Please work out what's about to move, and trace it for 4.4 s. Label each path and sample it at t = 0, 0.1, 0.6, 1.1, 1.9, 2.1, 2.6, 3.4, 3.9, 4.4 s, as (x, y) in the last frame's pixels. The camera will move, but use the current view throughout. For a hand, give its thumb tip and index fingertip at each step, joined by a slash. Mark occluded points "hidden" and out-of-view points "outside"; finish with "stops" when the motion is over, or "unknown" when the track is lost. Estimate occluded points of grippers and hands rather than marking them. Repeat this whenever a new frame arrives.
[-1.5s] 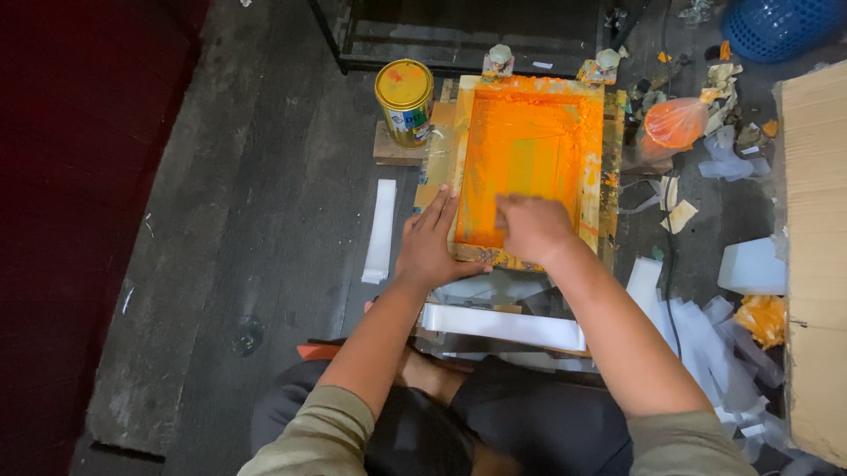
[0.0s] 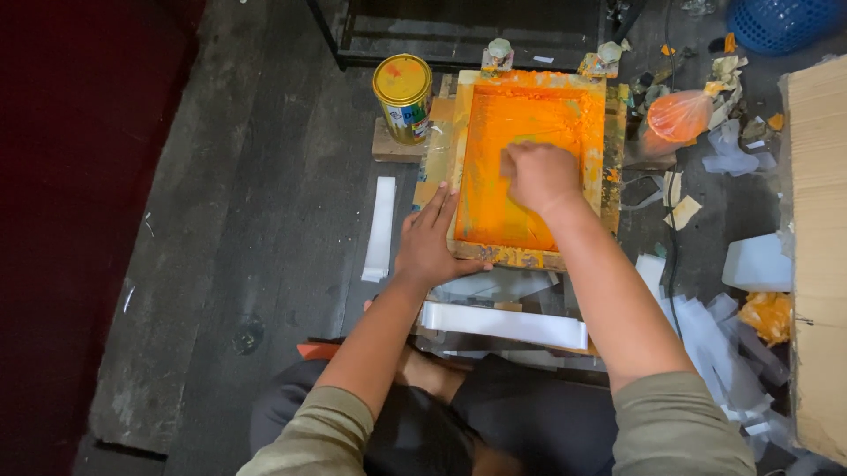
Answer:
wooden screen-printing frame with orange ink: (528, 169) (528, 169) (528, 169) (528, 169) (528, 169) (528, 169) (528, 169) (531, 148) (532, 149) (527, 155)
small wooden squeegee: (523, 164) (523, 172) (519, 217) (515, 203) (598, 240) (583, 241) (584, 246) (629, 199) (628, 196) (620, 208)
white ribbon strip: hidden hidden hidden hidden hidden hidden hidden (520, 256) (522, 246) (531, 309)
left hand: (485, 265)/(457, 188) (486, 265)/(457, 189) (485, 266)/(457, 189) (483, 265)/(456, 188) (487, 271)/(453, 196) (489, 272)/(455, 195) (489, 273)/(455, 197) (457, 233)/(444, 225) (500, 277)/(514, 262) (447, 299)/(455, 296)
right hand: (518, 173)/(509, 155) (514, 190)/(508, 150) (517, 227)/(511, 220) (519, 220)/(506, 177) (599, 254)/(588, 222) (577, 264)/(569, 224) (551, 278)/(559, 223) (574, 239)/(604, 208) (574, 236)/(607, 205) (569, 249)/(601, 215)

